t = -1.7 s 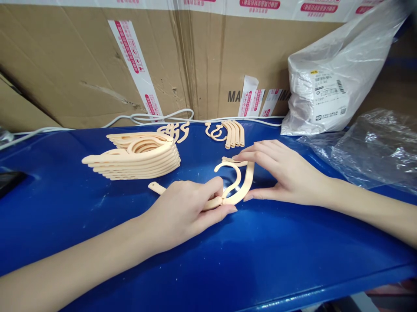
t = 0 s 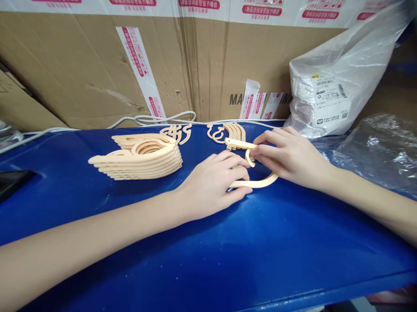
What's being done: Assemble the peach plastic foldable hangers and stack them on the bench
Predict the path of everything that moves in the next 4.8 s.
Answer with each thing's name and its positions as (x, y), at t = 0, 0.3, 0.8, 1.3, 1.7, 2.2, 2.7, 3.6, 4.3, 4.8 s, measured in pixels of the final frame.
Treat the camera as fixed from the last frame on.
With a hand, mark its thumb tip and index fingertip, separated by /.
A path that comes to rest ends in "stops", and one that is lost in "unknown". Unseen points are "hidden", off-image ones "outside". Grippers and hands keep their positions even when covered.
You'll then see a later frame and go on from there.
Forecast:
peach foldable hanger body with large hook: (262, 172) (261, 170) (257, 172) (259, 173) (256, 177) (267, 167) (285, 160) (259, 166) (257, 168) (253, 177)
small peach hanger clip: (240, 162) (244, 160) (206, 182) (215, 181) (217, 180) (208, 180) (212, 189) (218, 187) (214, 191) (213, 188)
left hand: (250, 188)/(248, 187) (248, 196)/(249, 167) (208, 255)/(206, 200) (209, 198)/(215, 183) (195, 192)/(215, 179) (207, 185)/(216, 161) (214, 196)/(211, 203) (219, 194)/(221, 189) (222, 201)/(210, 202) (220, 200)/(200, 206)
right hand: (258, 155)/(253, 158) (259, 153)/(252, 157) (255, 158)/(247, 162) (254, 159)/(247, 163) (246, 193)/(246, 179) (247, 206)/(247, 200) (250, 200)/(249, 194) (246, 195)/(237, 186) (243, 197)/(237, 188) (244, 201)/(235, 197)

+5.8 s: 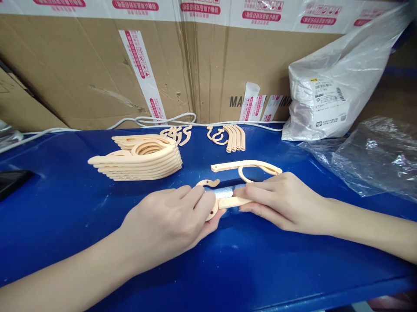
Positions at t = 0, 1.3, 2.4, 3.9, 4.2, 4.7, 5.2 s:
peach foldable hanger body with large hook: (251, 180) (255, 186) (262, 191) (249, 188) (243, 194) (239, 202) (232, 202)
small peach hanger clip: (211, 194) (203, 190) (215, 181) (220, 190) (221, 191) (222, 192) (218, 187)
left hand: (218, 205)/(202, 210) (217, 213)/(207, 212) (199, 211)/(218, 217) (201, 201)/(215, 191) (205, 202)/(217, 194) (207, 195)/(218, 189) (208, 198)/(220, 180)
right hand: (244, 206)/(234, 202) (253, 171)/(245, 166) (256, 164)/(247, 160) (256, 171)/(245, 172) (255, 181)/(245, 184) (251, 193)/(240, 197) (248, 207)/(237, 200)

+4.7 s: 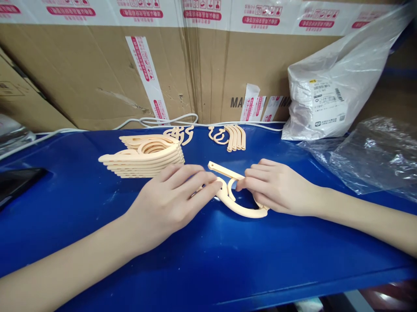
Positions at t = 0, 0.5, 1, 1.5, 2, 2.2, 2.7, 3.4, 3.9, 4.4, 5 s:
peach foldable hanger body with large hook: (237, 196) (231, 196) (214, 196) (217, 193) (210, 183) (211, 183) (208, 183) (215, 188) (215, 185) (219, 181) (218, 182)
small peach hanger clip: (222, 186) (217, 182) (211, 172) (220, 169) (219, 171) (219, 171) (217, 170) hidden hidden hidden hidden
small peach hanger clip: hidden hidden hidden (235, 180) (257, 160) (272, 167) (262, 176) (255, 173) (248, 171) (247, 168) (248, 173)
left hand: (208, 189)/(218, 184) (209, 191)/(219, 176) (208, 188)/(210, 162) (211, 181)/(216, 171) (203, 171)/(208, 179) (207, 173)/(205, 178) (203, 170)/(204, 175) (231, 196)/(227, 187) (230, 191)/(219, 196) (230, 186)/(218, 194) (228, 185)/(223, 185)
right hand: (249, 188)/(239, 192) (245, 200)/(236, 195) (235, 197)/(219, 158) (243, 183)/(235, 146) (269, 135)/(276, 114) (262, 142)/(263, 126) (246, 182)/(238, 182) (249, 176)/(255, 177) (247, 175)/(248, 174) (247, 172)/(247, 171) (244, 179)/(242, 186)

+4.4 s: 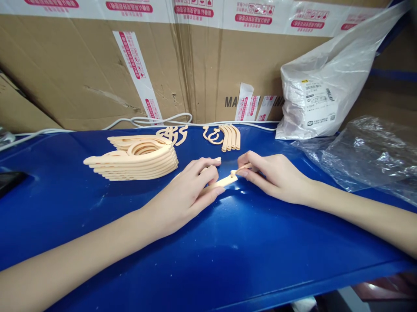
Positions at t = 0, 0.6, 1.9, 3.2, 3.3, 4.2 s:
peach foldable hanger body with large hook: (212, 183) (211, 184) (215, 182) (205, 192) (205, 193) (204, 206)
small peach hanger clip: (241, 169) (242, 174) (240, 182) (248, 196) (248, 197) (237, 211)
left hand: (224, 188)/(211, 196) (221, 187)/(217, 187) (222, 192)/(228, 187) (209, 182)/(218, 178) (202, 188)/(218, 176) (211, 183)/(212, 164)
right hand: (241, 173)/(241, 172) (238, 180)/(237, 187) (237, 187)/(247, 185) (244, 200)/(244, 201) (244, 202)/(244, 204) (240, 243)/(226, 224)

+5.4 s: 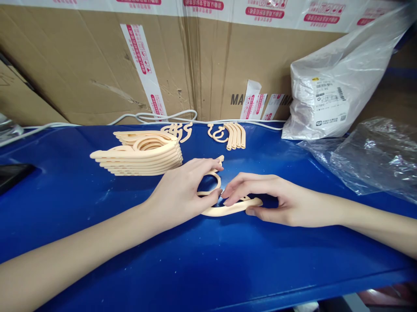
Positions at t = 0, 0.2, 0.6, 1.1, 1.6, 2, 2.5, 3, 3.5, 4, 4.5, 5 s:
peach foldable hanger body with large hook: (214, 198) (215, 196) (225, 193) (229, 191) (234, 196) (232, 182) (233, 181) (231, 183) (202, 155) (131, 128) (140, 135) (140, 137)
small peach hanger clip: hidden hidden (218, 169) (220, 171) (220, 182) (215, 173) hidden hidden hidden hidden hidden hidden
small peach hanger clip: (240, 199) (234, 198) (231, 193) (235, 183) (217, 196) (215, 189) (216, 189) (214, 190) (178, 163) (110, 136) (119, 140) (120, 142)
left hand: (216, 187)/(223, 169) (219, 187)/(223, 171) (202, 179)/(221, 174) (211, 185)/(225, 180) (228, 217)/(231, 172) (229, 202)/(229, 159) (234, 209)/(229, 156) (233, 212)/(228, 156) (207, 180)/(209, 128) (132, 133)/(130, 100) (145, 142)/(140, 113) (145, 145)/(141, 118)
right hand: (256, 211)/(228, 212) (256, 205)/(231, 209) (257, 184)/(239, 191) (249, 180)/(239, 178) (245, 189)/(233, 176) (249, 180)/(258, 188) (249, 177)/(253, 186) (247, 184)/(253, 188) (251, 171)/(250, 173) (246, 187)/(231, 170) stops

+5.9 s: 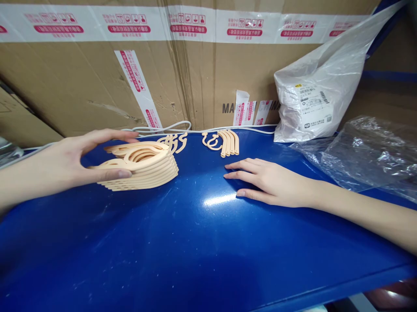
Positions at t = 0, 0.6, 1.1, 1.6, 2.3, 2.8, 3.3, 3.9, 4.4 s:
curved peach hanger arm piece: (236, 140) (236, 140) (236, 140) (236, 140) (236, 140) (236, 140) (236, 140) (236, 139) (245, 139)
left hand: (139, 163)/(136, 139) (111, 176)/(118, 131) (111, 178)/(120, 134) (108, 150)/(101, 139) (120, 148)/(113, 150) (115, 148)/(110, 146) unknown
right hand: (238, 195)/(225, 179) (238, 195)/(224, 180) (238, 196)/(224, 180) (237, 195)/(224, 180) (238, 196)/(224, 180) (238, 195)/(224, 180) (238, 196)/(224, 180) (242, 168)/(231, 153) (249, 151)/(253, 149)

